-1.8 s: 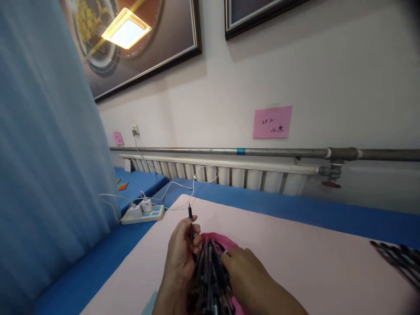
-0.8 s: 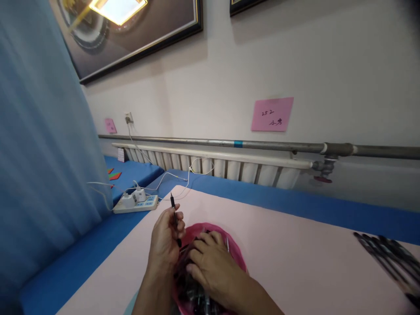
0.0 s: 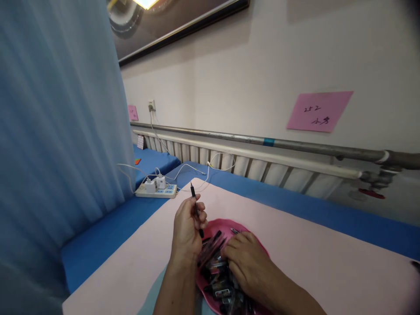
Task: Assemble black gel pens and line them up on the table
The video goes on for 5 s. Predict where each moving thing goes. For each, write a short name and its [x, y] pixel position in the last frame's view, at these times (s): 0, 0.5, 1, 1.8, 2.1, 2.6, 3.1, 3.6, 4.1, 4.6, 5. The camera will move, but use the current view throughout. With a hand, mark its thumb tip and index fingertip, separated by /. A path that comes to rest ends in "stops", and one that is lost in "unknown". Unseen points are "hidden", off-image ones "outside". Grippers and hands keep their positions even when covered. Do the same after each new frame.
black gel pen: [197, 211] [201, 212] [204, 213] [243, 227] [249, 231] [246, 231] [247, 230] [246, 231] [247, 232] [247, 230] [246, 229]
small silver pen tip: hidden hidden hidden [260, 203] [259, 207] [257, 208] [259, 208] [257, 209] stops
left hand: [198, 196]/[199, 195] [202, 198]/[204, 196] [206, 200]/[207, 198] [248, 221]/[252, 226] [254, 226]/[257, 234] [252, 220]/[252, 232] stops
right hand: [228, 258]/[226, 267] [225, 255]/[223, 265] [223, 256]/[219, 259] [267, 203]/[263, 200] [263, 204]/[258, 199] [257, 207]/[251, 203] [261, 205]/[253, 206] [261, 208]/[253, 205] [261, 207]/[253, 207] [261, 209]/[255, 209] [259, 208]/[250, 211]

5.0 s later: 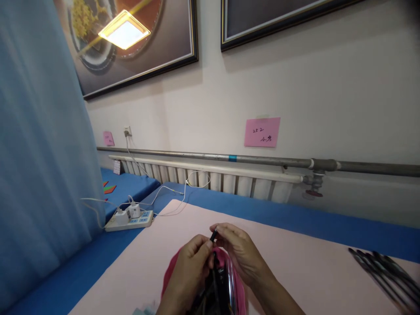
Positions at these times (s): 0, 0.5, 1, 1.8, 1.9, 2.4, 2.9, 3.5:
black gel pen: [209, 249] [179, 237] [180, 236] [192, 236] [195, 236] [207, 247] [209, 253] [205, 241]
small silver pen tip: [217, 229] [182, 216] [183, 216] [196, 221] [200, 223] [215, 235] hidden hidden
clear and black pen cap: hidden hidden hidden [211, 244] [215, 233] [225, 231] [219, 242] [209, 225]
left hand: [213, 239]/[214, 253] [184, 227]/[185, 231] [184, 228]/[186, 233] [195, 230]/[198, 236] [198, 231]/[201, 236] [210, 241]/[213, 249] [212, 249]/[217, 251] [207, 234]/[210, 239]
right hand: [216, 225]/[212, 229] [224, 258]/[210, 254] [216, 251]/[211, 248] [217, 245]/[213, 248] [218, 233]/[215, 235] [231, 227]/[226, 231] [221, 232]/[222, 236] [216, 228]/[216, 234]

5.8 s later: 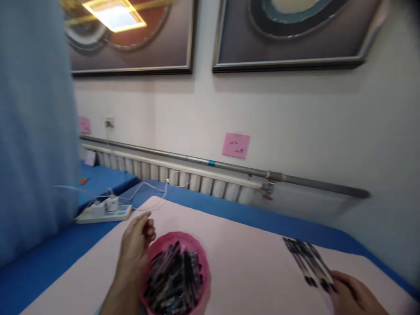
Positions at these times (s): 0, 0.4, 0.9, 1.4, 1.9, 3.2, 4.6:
clear pen barrel: hidden hidden hidden hidden hidden [166, 250] [172, 234]
left hand: [151, 215]/[149, 214] [144, 212]/[144, 212] [169, 245]/[173, 246] [166, 247]/[167, 251] [168, 248]/[171, 249] [164, 249]/[167, 255] [171, 232]/[170, 231]

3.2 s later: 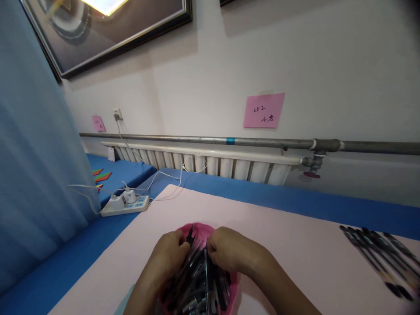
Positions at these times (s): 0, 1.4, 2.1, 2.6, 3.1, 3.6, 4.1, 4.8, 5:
clear pen barrel: [186, 245] [188, 231] [180, 211] [188, 213] [189, 211] [187, 217] [199, 219] [197, 223] [196, 228]
black ink refill: hidden hidden [221, 198] [228, 188] [226, 190] [221, 193] [223, 189] [224, 192] [205, 206]
left hand: [184, 244]/[187, 251] [187, 228]/[186, 227] [178, 218]/[172, 217] [183, 221]/[179, 220] [183, 215]/[179, 215] [181, 211]/[179, 212] [201, 222]/[204, 215] [204, 224]/[208, 219] [203, 223]/[208, 218]
right hand: [219, 254]/[215, 261] [206, 258]/[200, 258] [221, 191]/[223, 195] [230, 184]/[236, 186] [227, 186]/[233, 189] [220, 189]/[227, 190] [227, 183]/[231, 187] [221, 186]/[224, 189] [205, 202]/[208, 205]

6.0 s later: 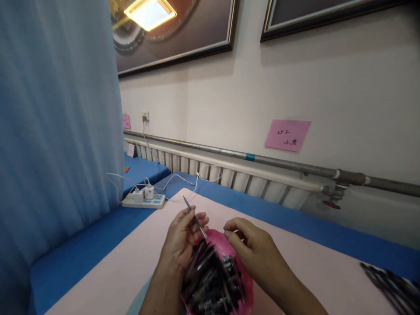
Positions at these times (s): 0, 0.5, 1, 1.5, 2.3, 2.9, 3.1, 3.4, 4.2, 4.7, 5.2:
clear pen barrel: [198, 221] [187, 217] [189, 218] [192, 220] [205, 215] [215, 236] [234, 253] [232, 255] [234, 254] [231, 251] [228, 253]
black ink refill: [194, 215] [185, 214] [186, 215] [190, 215] [203, 211] [219, 230] [238, 249] [238, 250] [237, 251] [233, 248] [230, 250]
black pen grip: hidden hidden hidden hidden hidden [250, 235] [259, 233] [260, 237] [248, 240] [243, 236] [238, 237]
left hand: [195, 213]/[193, 210] [187, 211]/[185, 208] [189, 211]/[187, 208] [191, 212]/[189, 209] [208, 207]/[203, 205] [220, 230]/[224, 233] [237, 246]/[241, 252] [237, 248]/[241, 255] [237, 248]/[240, 258] [238, 242]/[239, 255] [226, 233]/[227, 247]
right hand: [231, 232]/[228, 239] [240, 305]/[222, 279] [232, 279]/[222, 281] [216, 289]/[210, 289] [214, 289]/[211, 299] [256, 236]/[249, 236] [266, 232]/[260, 232] [269, 236]/[264, 240] [250, 237]/[244, 227] [240, 233]/[237, 241] [234, 238]/[233, 247]

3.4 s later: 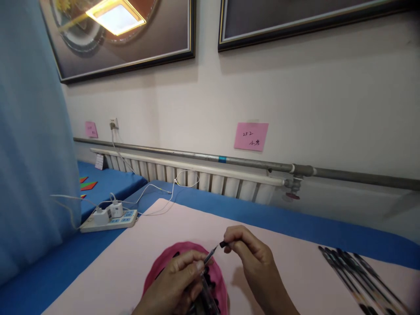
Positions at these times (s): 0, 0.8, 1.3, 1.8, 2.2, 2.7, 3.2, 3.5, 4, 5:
clear pen barrel: [200, 267] [201, 266] [197, 264] [196, 266] [193, 266] [173, 253] [172, 254] [172, 254] [167, 257] [166, 255]
black ink refill: [206, 260] [204, 262] [200, 260] [198, 262] [195, 262] [176, 248] [174, 250] [174, 249] [169, 250] [166, 249]
black pen grip: [224, 243] [213, 248] [210, 245] [205, 246] [201, 248] [182, 235] [180, 236] [179, 235] [173, 230] [165, 229]
left hand: [204, 258]/[210, 264] [203, 259]/[207, 269] [203, 253]/[207, 266] [193, 244]/[196, 259] [192, 240]/[196, 254] [182, 241]/[176, 254] [182, 241]/[175, 255] [181, 241]/[173, 255] [173, 236]/[177, 242] [168, 235]/[172, 236]
right hand: [232, 241]/[228, 246] [215, 245]/[211, 233] [206, 242]/[204, 250] [201, 249]/[200, 259] [196, 249]/[191, 250] outside [215, 285]/[209, 308] outside [202, 306]/outside [208, 292]/[205, 307]

